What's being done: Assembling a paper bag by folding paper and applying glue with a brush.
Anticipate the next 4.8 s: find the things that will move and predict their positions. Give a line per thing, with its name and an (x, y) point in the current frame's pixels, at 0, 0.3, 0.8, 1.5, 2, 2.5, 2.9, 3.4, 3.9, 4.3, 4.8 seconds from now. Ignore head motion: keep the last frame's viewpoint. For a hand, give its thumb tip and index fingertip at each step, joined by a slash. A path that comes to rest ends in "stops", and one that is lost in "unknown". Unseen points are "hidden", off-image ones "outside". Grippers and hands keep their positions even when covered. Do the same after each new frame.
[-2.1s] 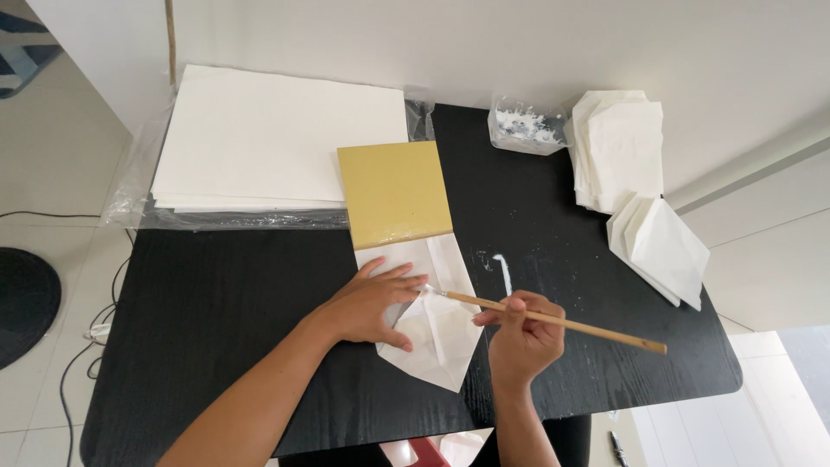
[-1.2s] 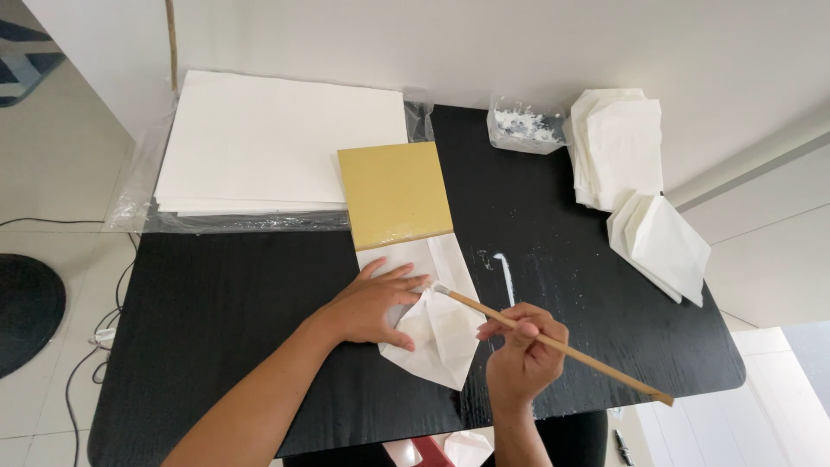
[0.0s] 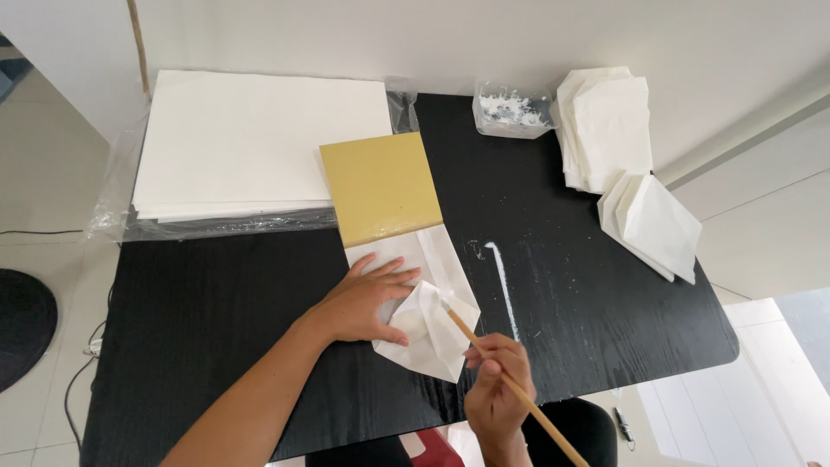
wooden glue brush: (515, 388) (500, 393) (534, 374) (555, 366) (536, 377) (536, 376) (529, 371) (529, 394) (526, 396) (519, 387) (529, 383)
right hand: (492, 364)/(484, 357) (471, 373)/(461, 367) (502, 351)/(495, 343) (544, 351)/(531, 334) (526, 362)/(512, 356) (527, 362)/(513, 361) (515, 353)/(499, 350) (503, 362)/(492, 358) (514, 374)/(498, 368) (496, 365)/(477, 364) (513, 364)/(494, 359)

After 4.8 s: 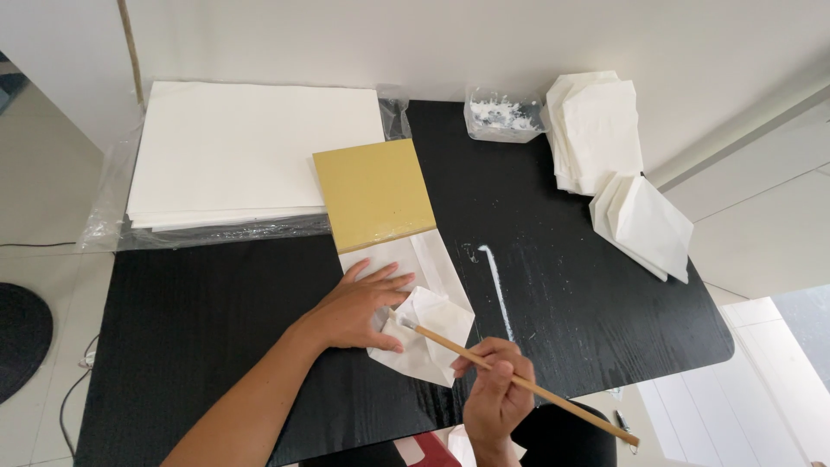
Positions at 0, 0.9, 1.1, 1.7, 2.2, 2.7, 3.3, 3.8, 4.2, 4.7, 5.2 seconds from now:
wooden glue brush: (519, 381) (562, 353) (577, 232) (548, 137) (555, 146) stops
white folded paper bag: (409, 304) (409, 305) (410, 304) (410, 310) (406, 306) (409, 312) (414, 357) (417, 373) (417, 370) (420, 376) (422, 379)
yellow cardboard template: (375, 193) (375, 193) (375, 193) (375, 193) (381, 194) (386, 203) (395, 252) (405, 269) (401, 265) (404, 268) (413, 272)
left hand: (401, 354)/(416, 298) (404, 355)/(412, 302) (410, 353)/(413, 301) (406, 357)/(413, 304) (395, 343)/(396, 298) (393, 342)/(394, 305) (431, 462)/(427, 373) (428, 442)/(422, 400) (425, 418)/(419, 368) (430, 425)/(431, 424) (420, 432)/(434, 428)
right hand: (504, 364)/(486, 360) (556, 341)/(537, 335) (558, 212)/(559, 208) (530, 130)/(535, 123) (446, 308)/(433, 275) (443, 331)/(422, 320) (459, 412)/(419, 383) (439, 444)/(434, 410) (442, 425)/(450, 377) (450, 333)/(445, 306) (438, 318)/(441, 305)

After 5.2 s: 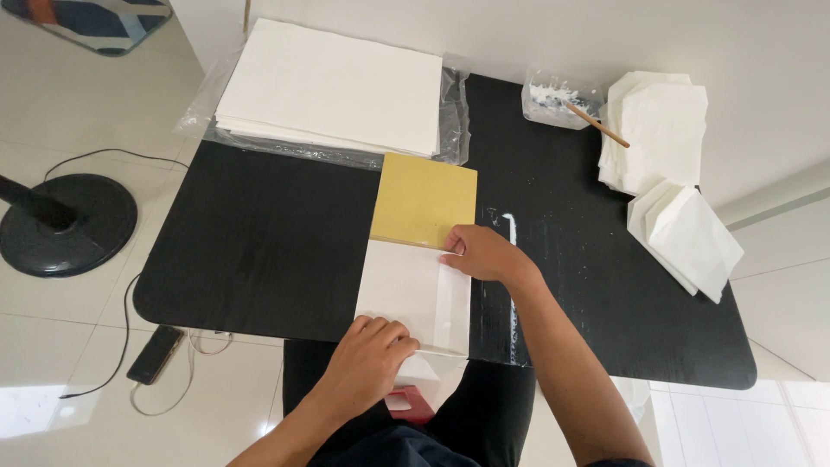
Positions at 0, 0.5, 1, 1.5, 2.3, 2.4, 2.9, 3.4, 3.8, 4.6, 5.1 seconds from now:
wooden glue brush: (594, 123) (594, 123) (594, 123) (594, 123) (594, 123) (594, 123) (597, 120) (602, 100) (649, 97) (568, 350) (560, 355)
white folded paper bag: (414, 307) (416, 310) (416, 313) (416, 314) (415, 310) (412, 306) (414, 299) (415, 283) (416, 281) (416, 278) (416, 299)
yellow cardboard template: (424, 204) (424, 204) (424, 204) (424, 204) (424, 204) (424, 204) (424, 190) (419, 175) (422, 188) stops
left hand: (400, 348)/(413, 349) (404, 355)/(416, 354) (411, 359)/(418, 354) (411, 360)/(418, 355) (406, 356)/(416, 355) (409, 350)/(414, 347) (416, 336)/(424, 318) (421, 320)/(415, 288) (412, 314)/(411, 288) (417, 310)/(409, 301) (403, 369)/(401, 367)
right hand: (442, 260)/(448, 252) (446, 261)/(445, 255) (445, 272)/(447, 262) (443, 278)/(445, 265) (442, 274)/(444, 260) (435, 257)/(437, 242) (590, 114)/(605, 124) (608, 99)/(599, 104) (684, 88)/(654, 102) (574, 347)/(570, 345) (561, 354)/(556, 351)

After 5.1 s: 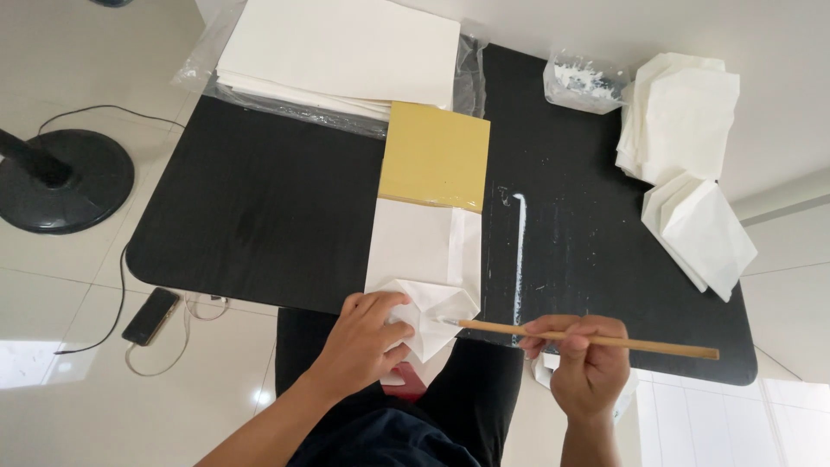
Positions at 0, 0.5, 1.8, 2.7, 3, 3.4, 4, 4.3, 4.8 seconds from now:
wooden glue brush: (577, 337) (544, 358) (548, 393) (547, 415) (561, 427) (553, 423) (553, 355) (539, 346) (566, 411)
white folded paper bag: (424, 274) (425, 284) stops
left hand: (406, 343)/(404, 341) (406, 332)/(420, 285) (415, 340)/(419, 298) stops
right hand: (577, 336)/(570, 334) (538, 358)/(535, 354) (542, 390)/(537, 387) (517, 421)/(523, 399) (537, 426)/(537, 411) (527, 425)/(523, 409) (572, 343)/(554, 348) (551, 334)/(535, 338) (546, 414)/(527, 385)

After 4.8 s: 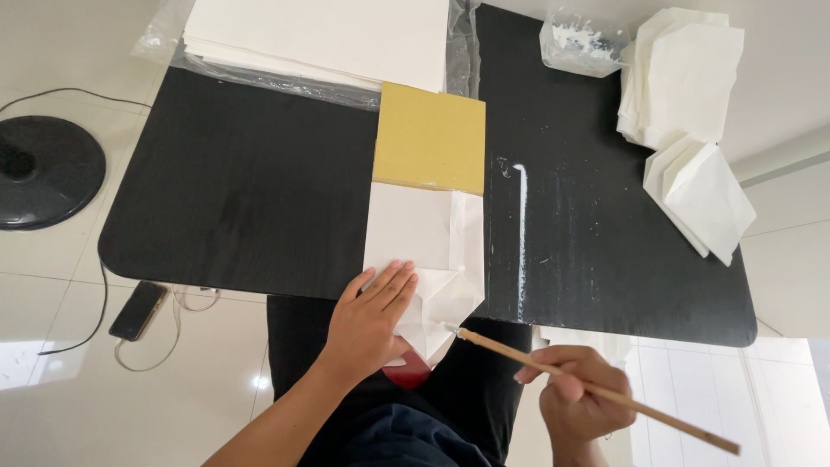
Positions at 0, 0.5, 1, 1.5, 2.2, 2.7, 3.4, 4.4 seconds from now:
wooden glue brush: (590, 388) (536, 415) (542, 422) (556, 376) (546, 370) (564, 376) (557, 381) (567, 426)
left hand: (400, 320)/(417, 277) (425, 315)/(417, 277) (414, 314)/(416, 278) (403, 330)/(413, 279) (421, 342)/(412, 278) (420, 341)/(414, 281) (415, 330)/(415, 280) (405, 321)/(414, 280)
right hand: (564, 391)/(539, 361) (527, 425)/(513, 397) (529, 430)/(520, 409) (548, 386)/(525, 361) (544, 376)/(527, 360) (558, 378)/(539, 364) (530, 377)/(532, 366) (529, 419)/(530, 405)

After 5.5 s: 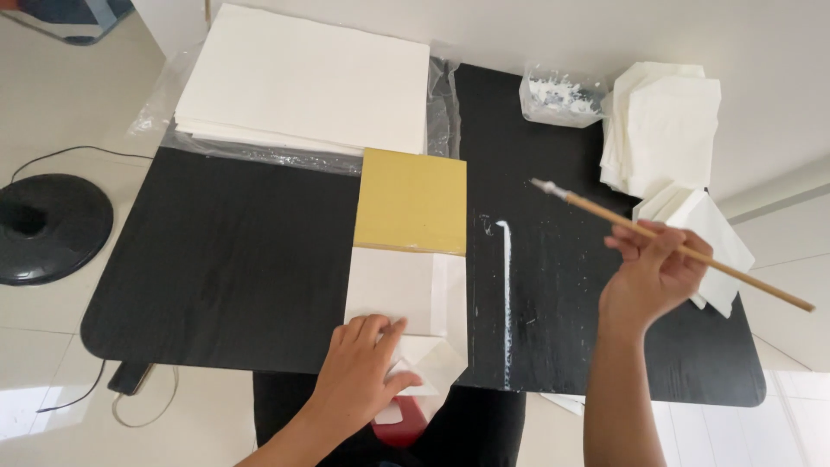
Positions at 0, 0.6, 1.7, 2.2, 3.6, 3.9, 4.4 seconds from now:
wooden glue brush: (672, 245) (615, 128) (609, 144) stops
white folded paper bag: (406, 326) (405, 327) (351, 319) (310, 412) (317, 421) (321, 417) (310, 375)
yellow cardboard template: (411, 202) (412, 206) (384, 243) (368, 341) (405, 330) (407, 331) (437, 277)
left hand: (421, 377)/(408, 325) (408, 408)/(410, 388) (319, 385)/(282, 358) (285, 422)/(275, 410) (306, 427)/(310, 443) (313, 425)/(317, 437) (259, 416)/(258, 451)
right hand: (679, 228)/(675, 230) (616, 115)/(607, 116) (420, 302)/(412, 288) (379, 418)/(365, 409) (445, 262)/(470, 293) (442, 264)/(457, 290) (472, 218)/(504, 247)

